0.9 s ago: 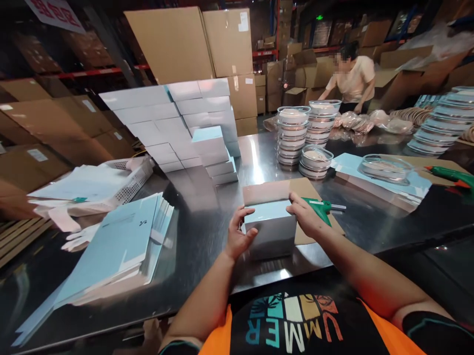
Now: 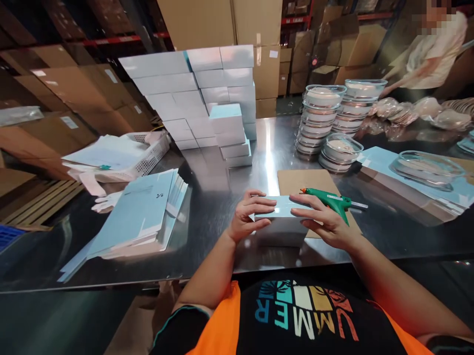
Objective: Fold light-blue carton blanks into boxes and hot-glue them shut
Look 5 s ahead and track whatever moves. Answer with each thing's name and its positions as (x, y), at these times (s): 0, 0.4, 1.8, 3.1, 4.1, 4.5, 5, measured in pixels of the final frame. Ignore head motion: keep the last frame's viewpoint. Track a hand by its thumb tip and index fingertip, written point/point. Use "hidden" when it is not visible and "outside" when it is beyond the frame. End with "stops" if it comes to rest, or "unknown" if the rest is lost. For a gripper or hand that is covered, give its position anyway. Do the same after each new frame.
light-blue carton: (280, 219) (288, 221) (269, 196) (232, 89) (224, 100) stops
light-blue carton: (137, 210) (137, 210) (137, 210) (137, 210) (137, 195) (137, 190) (260, 202)
left hand: (272, 222)/(276, 212) (275, 229)/(288, 223) (255, 195)/(259, 192) (233, 229)/(235, 225) unknown
right hand: (303, 221)/(289, 213) (305, 229)/(289, 221) (288, 214)/(288, 189) (251, 89)/(251, 95) (287, 229)/(281, 224) (286, 229)/(281, 225) (292, 213)/(282, 185)

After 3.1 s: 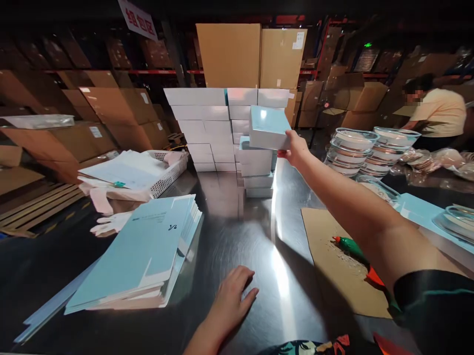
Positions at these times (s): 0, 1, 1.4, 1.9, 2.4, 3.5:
light-blue carton: (269, 128) (258, 137) stops
light-blue carton: (133, 248) (145, 231) (150, 224) (308, 270) (352, 292) (336, 316)
right hand: (287, 130)/(284, 134) (326, 299)/(315, 287) (325, 298)/(313, 287) (366, 304)/(326, 242) (417, 332)/(362, 262) unknown

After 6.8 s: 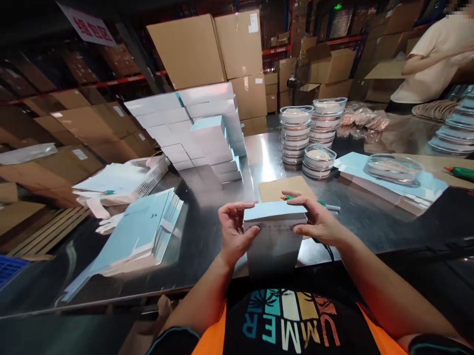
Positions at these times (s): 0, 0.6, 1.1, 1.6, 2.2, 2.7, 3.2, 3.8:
light-blue carton: (274, 233) (270, 230) (273, 236) (277, 230) (270, 229) (259, 217) stops
left hand: (255, 227)/(242, 207) (258, 244)/(266, 225) (256, 246)/(268, 235) (256, 251)/(272, 238) (256, 245)/(268, 233) (255, 239)/(272, 229) (255, 236)/(268, 229) (252, 233)/(262, 225)
right hand: (290, 230)/(284, 201) (284, 241)/(274, 211) (293, 249)/(285, 200) (283, 244)/(294, 192) (280, 239)/(287, 190) (274, 216)/(286, 217) (279, 215)/(281, 220) (294, 204)/(305, 223)

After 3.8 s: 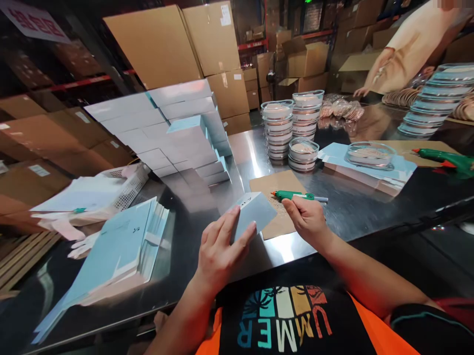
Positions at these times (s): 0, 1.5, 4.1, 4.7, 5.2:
light-blue carton: (252, 219) (255, 219) (299, 151) (265, 186) (250, 207)
clear oval plastic case: (304, 149) (304, 149) hidden (319, 148) (307, 176)
left hand: (243, 234)/(253, 225) (246, 234)/(256, 225) (292, 172)/(292, 171) (253, 209)/(233, 190) (240, 231)/(217, 215)
right hand: (283, 199)/(295, 217) (276, 196)/(272, 199) (311, 159)/(316, 160) (348, 129)/(354, 143) (323, 160)/(328, 173)

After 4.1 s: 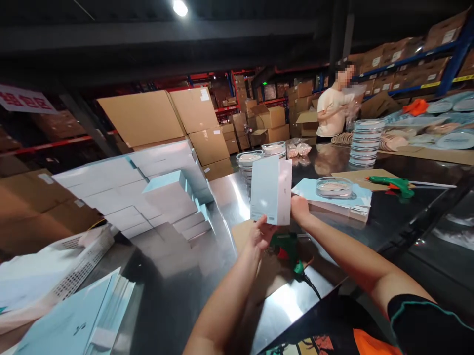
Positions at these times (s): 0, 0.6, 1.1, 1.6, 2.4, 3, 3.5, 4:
light-blue carton: (270, 192) (244, 232) (231, 260) (235, 262) (231, 274) (222, 292) (222, 284) (229, 286)
clear oval plastic case: hidden (283, 193) (271, 225) (266, 229) (232, 256) hidden hidden hidden
left hand: (268, 214)/(269, 212) (234, 262)/(211, 243) (221, 295)/(193, 278) (224, 296)/(205, 279) (227, 307)/(207, 282) (216, 314)/(201, 297) (204, 296)/(200, 281) (213, 290)/(207, 278)
right hand: (283, 198)/(288, 198) (296, 181)/(305, 188) (278, 213)/(288, 220) (265, 214)/(278, 218) (250, 277)/(246, 243) (230, 267)/(234, 237) (288, 253)/(290, 237) unknown

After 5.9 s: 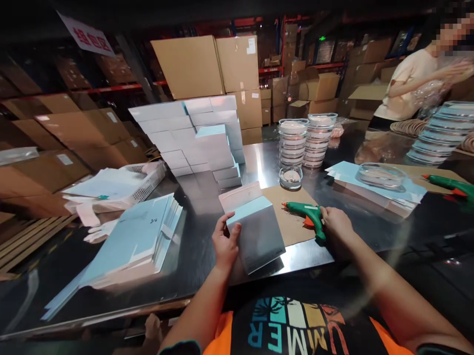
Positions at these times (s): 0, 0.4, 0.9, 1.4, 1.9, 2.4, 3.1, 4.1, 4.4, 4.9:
light-blue carton: (256, 230) (251, 229) (252, 235) (250, 229) (254, 227) (218, 106) (212, 121) stops
light-blue carton: (127, 238) (127, 238) (127, 238) (127, 238) (127, 238) (127, 238) (131, 225) (240, 203) (249, 207) (239, 204)
left hand: (239, 221)/(234, 215) (237, 236)/(234, 224) (231, 237)/(224, 226) (240, 242)/(245, 225) (240, 237)/(239, 210) (166, 221)/(149, 210) (115, 236)/(92, 238) (242, 223)/(213, 198) (247, 228)/(224, 203) (226, 213)/(219, 203)

